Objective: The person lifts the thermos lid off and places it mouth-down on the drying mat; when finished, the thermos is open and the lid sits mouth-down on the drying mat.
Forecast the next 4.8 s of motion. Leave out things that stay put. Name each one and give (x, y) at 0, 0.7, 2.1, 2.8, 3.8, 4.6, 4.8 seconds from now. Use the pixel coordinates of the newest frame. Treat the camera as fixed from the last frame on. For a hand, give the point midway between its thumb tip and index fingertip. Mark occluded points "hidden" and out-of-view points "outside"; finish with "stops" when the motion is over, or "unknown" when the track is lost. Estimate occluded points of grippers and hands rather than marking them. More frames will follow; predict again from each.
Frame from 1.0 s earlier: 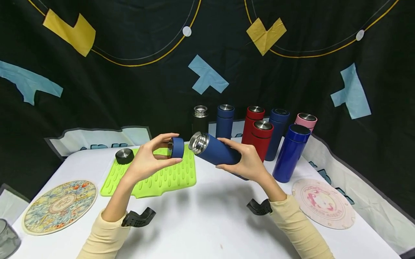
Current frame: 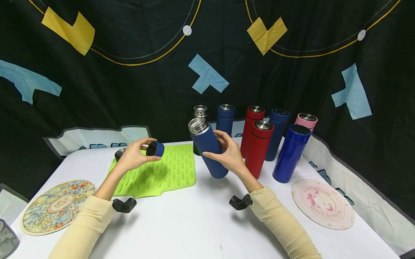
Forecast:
navy blue thermos body: (209, 148) (203, 142) (201, 139) stops
navy lid with dark top: (155, 150) (148, 149) (143, 154) stops
left hand: (154, 149) (147, 148) (140, 153) (135, 181) (133, 185) (134, 184) (134, 181)
right hand: (205, 142) (201, 137) (200, 134) (202, 141) (251, 148) (256, 144) (255, 144)

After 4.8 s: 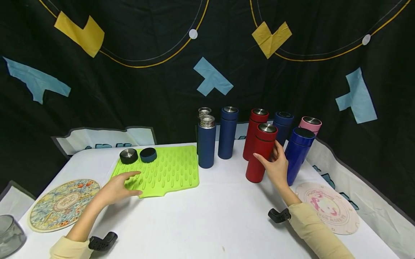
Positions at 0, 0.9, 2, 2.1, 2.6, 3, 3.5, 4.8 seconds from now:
red thermos body: (261, 156) (237, 156) (216, 165) (216, 165) (219, 167) (219, 164) (222, 167) (223, 166)
red lid with steel top: (267, 132) (229, 132) (192, 163) (191, 163) (189, 165) (190, 159) (196, 165) (198, 163)
left hand: (138, 181) (173, 151) (192, 164) (191, 164) (190, 167) (190, 159) (196, 167) (195, 164)
right hand: (258, 146) (231, 146) (205, 164) (205, 165) (204, 167) (205, 164) (210, 168) (212, 167)

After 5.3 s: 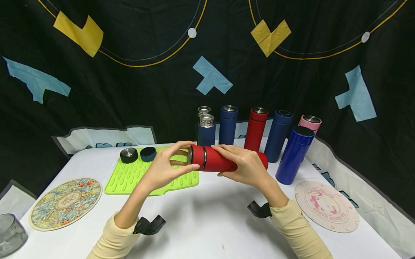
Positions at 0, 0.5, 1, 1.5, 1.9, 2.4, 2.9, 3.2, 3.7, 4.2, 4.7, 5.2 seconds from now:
red thermos body: (226, 160) (222, 166) (224, 160) (224, 163) (226, 160) (225, 160) (223, 160) (218, 158) (211, 155) stops
red lid with steel top: (196, 158) (195, 162) (194, 158) (195, 160) (192, 155) (179, 148) (169, 148) (169, 148) stops
left hand: (192, 156) (193, 162) (192, 156) (192, 161) (189, 155) (175, 149) (165, 148) (166, 147) (166, 148) (164, 149) stops
right hand: (211, 162) (210, 166) (210, 162) (211, 164) (213, 162) (214, 157) (215, 151) (213, 149) (207, 146) (206, 145) stops

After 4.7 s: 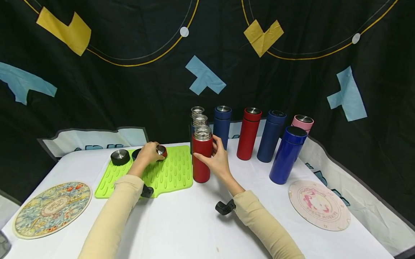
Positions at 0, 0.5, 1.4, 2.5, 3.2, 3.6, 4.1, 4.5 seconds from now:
navy blue thermos body: (221, 131) (221, 131) (221, 131) (220, 135) (223, 140) (229, 144) (225, 153) (216, 155)
navy lid with steel top: (222, 112) (222, 112) (222, 112) (223, 111) (226, 111) (234, 110) (220, 120) (201, 136)
left hand: (157, 152) (157, 152) (145, 179) (143, 187) (147, 183) (157, 169) (173, 147) (182, 143)
right hand: (199, 144) (198, 144) (217, 141) (217, 133) (220, 135) (226, 137) (222, 148) (215, 155)

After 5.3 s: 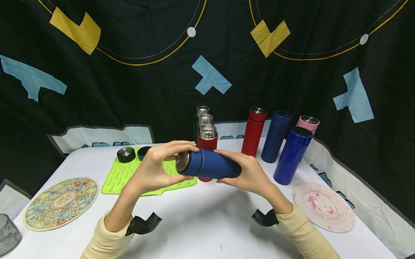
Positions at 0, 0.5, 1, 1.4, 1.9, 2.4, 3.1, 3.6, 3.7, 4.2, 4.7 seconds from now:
navy blue thermos body: (220, 166) (224, 167) (223, 164) (224, 166) (223, 162) (225, 164) (226, 163) stops
left hand: (190, 165) (191, 167) (192, 160) (192, 164) (192, 159) (192, 162) (191, 162) (191, 158) (190, 156) (194, 162) (193, 159)
right hand: (212, 167) (216, 168) (217, 166) (217, 167) (217, 164) (218, 165) (219, 164) stops

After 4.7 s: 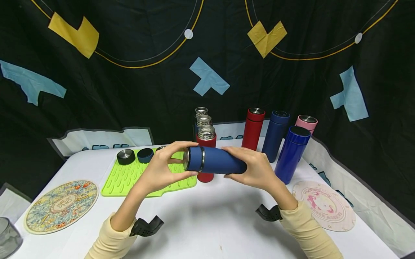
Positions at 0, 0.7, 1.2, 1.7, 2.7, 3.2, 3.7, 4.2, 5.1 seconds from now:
navy blue thermos body: (225, 161) (225, 166) (224, 159) (224, 156) (232, 147) (234, 141) (232, 137) (229, 135) (223, 134)
navy lid with steel top: (193, 159) (193, 163) (189, 155) (181, 149) (178, 148) (181, 149) stops
left hand: (192, 159) (191, 163) (187, 154) (178, 150) (177, 148) (180, 148) (182, 150) (181, 150) (178, 152)
right hand: (219, 163) (219, 167) (220, 160) (223, 157) (229, 147) (230, 140) (228, 135) (226, 133) (219, 131)

